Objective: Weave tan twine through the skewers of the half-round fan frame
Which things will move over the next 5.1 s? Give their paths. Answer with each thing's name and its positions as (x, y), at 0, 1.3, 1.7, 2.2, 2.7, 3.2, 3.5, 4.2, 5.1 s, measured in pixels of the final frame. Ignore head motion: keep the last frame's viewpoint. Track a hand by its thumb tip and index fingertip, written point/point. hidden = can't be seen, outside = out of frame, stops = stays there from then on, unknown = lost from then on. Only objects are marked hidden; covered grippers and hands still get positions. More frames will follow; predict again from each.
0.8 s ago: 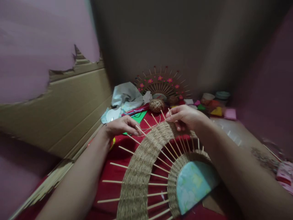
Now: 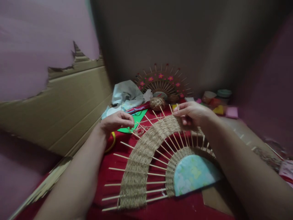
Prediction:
half-round woven fan frame with blue center: (189, 152) (191, 151) (191, 150) (191, 151) (186, 156) (186, 155) (187, 154) (189, 149) (190, 144)
length of tan twine: hidden (146, 127) (149, 126) (152, 127) (150, 132) (150, 133) (148, 133) (139, 129) (141, 133)
right hand: (173, 115)/(175, 114) (176, 113)/(179, 113) (178, 113)/(180, 112) (177, 113)/(177, 114) (155, 130)/(148, 131) (153, 132)/(150, 131) (153, 132)/(154, 132) (157, 124)/(159, 125) (159, 116)/(162, 116)

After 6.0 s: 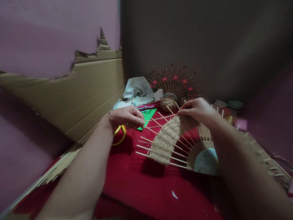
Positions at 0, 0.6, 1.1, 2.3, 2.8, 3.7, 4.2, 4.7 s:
half-round woven fan frame with blue center: (206, 144) (209, 142) (211, 141) (198, 150) (199, 151) (210, 145) (217, 146) (221, 147)
length of tan twine: (148, 127) (142, 134) (146, 142) (146, 143) (145, 140) (148, 132) (149, 131) (137, 109)
left hand: (145, 125)/(142, 129) (150, 128)/(149, 134) (158, 138)/(163, 139) (158, 137)/(158, 138) (156, 134)/(156, 134) (129, 105)/(129, 104) (154, 120)/(152, 117) (127, 104)/(127, 103)
right hand: (179, 112)/(180, 113) (183, 107)/(185, 108) (183, 107)/(184, 110) (161, 132)/(159, 130) (162, 130)/(161, 126) (174, 120)/(173, 117) (178, 115)/(180, 112) (181, 115)/(182, 112)

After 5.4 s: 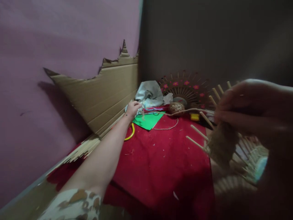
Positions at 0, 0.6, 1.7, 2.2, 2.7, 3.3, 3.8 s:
half-round woven fan frame with blue center: (256, 153) (218, 145) (214, 147) (215, 148) (239, 152) (224, 139) (229, 138)
length of tan twine: (153, 114) (174, 120) (165, 126) (169, 133) (163, 141) (166, 137) (164, 141)
left hand: (140, 105)/(140, 106) (174, 121)/(177, 122) (161, 126)/(159, 132) (164, 139)/(172, 143) (165, 146)/(169, 152) (172, 137)/(177, 142) (171, 136)/(173, 141)
right hand: (216, 111)/(221, 107) (180, 117)/(179, 117) (178, 118)/(175, 118) (179, 118)/(176, 118) (172, 123)/(168, 123) (180, 138)/(170, 147) (186, 131)/(187, 129)

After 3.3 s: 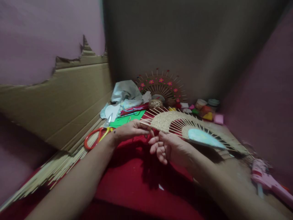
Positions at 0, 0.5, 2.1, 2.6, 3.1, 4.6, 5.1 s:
half-round woven fan frame with blue center: (192, 127) (196, 125) (200, 119) (203, 117) (207, 118) (193, 123) (193, 123)
length of tan twine: (146, 136) (144, 140) (138, 125) (137, 125) (133, 129) stops
left hand: (151, 134)/(156, 138) (151, 134)/(154, 138) (148, 130)/(149, 133) (151, 130)/(150, 134) (149, 128)/(151, 135) (151, 131)/(155, 138) (152, 132)/(155, 138)
right hand: (158, 134)/(150, 145) (164, 126)/(164, 125) (167, 127)/(163, 123) (167, 128)/(159, 123) (165, 128)/(161, 122) (161, 130)/(164, 129) (165, 125)/(158, 127)

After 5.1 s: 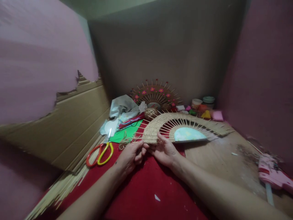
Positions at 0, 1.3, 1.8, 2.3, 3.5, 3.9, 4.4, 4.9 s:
half-round woven fan frame with blue center: (183, 126) (186, 125) (187, 125) (188, 125) (184, 110) (172, 110) stops
length of tan twine: (125, 143) (128, 141) (128, 141) (127, 141) (131, 136) (137, 137) (135, 138) (135, 136)
left hand: (145, 141)/(148, 147) (146, 140)/(148, 149) (146, 141)/(147, 153) (146, 141)/(150, 148) (134, 133)/(138, 139) (132, 133)/(133, 136) (129, 131)/(131, 136) (130, 132)/(129, 137)
right hand: (157, 132)/(150, 135) (151, 140)/(150, 140) (151, 142)/(149, 143) (152, 140)/(149, 142) (179, 126)/(180, 121) (168, 123)/(167, 116) (166, 126)/(167, 124) (167, 125)/(169, 123)

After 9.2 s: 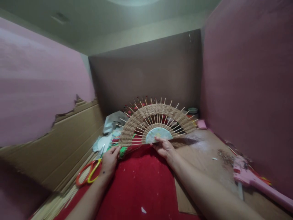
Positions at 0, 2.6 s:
half-round woven fan frame with blue center: (158, 125) (152, 133)
left hand: (122, 147)/(122, 149) (115, 146)/(117, 148)

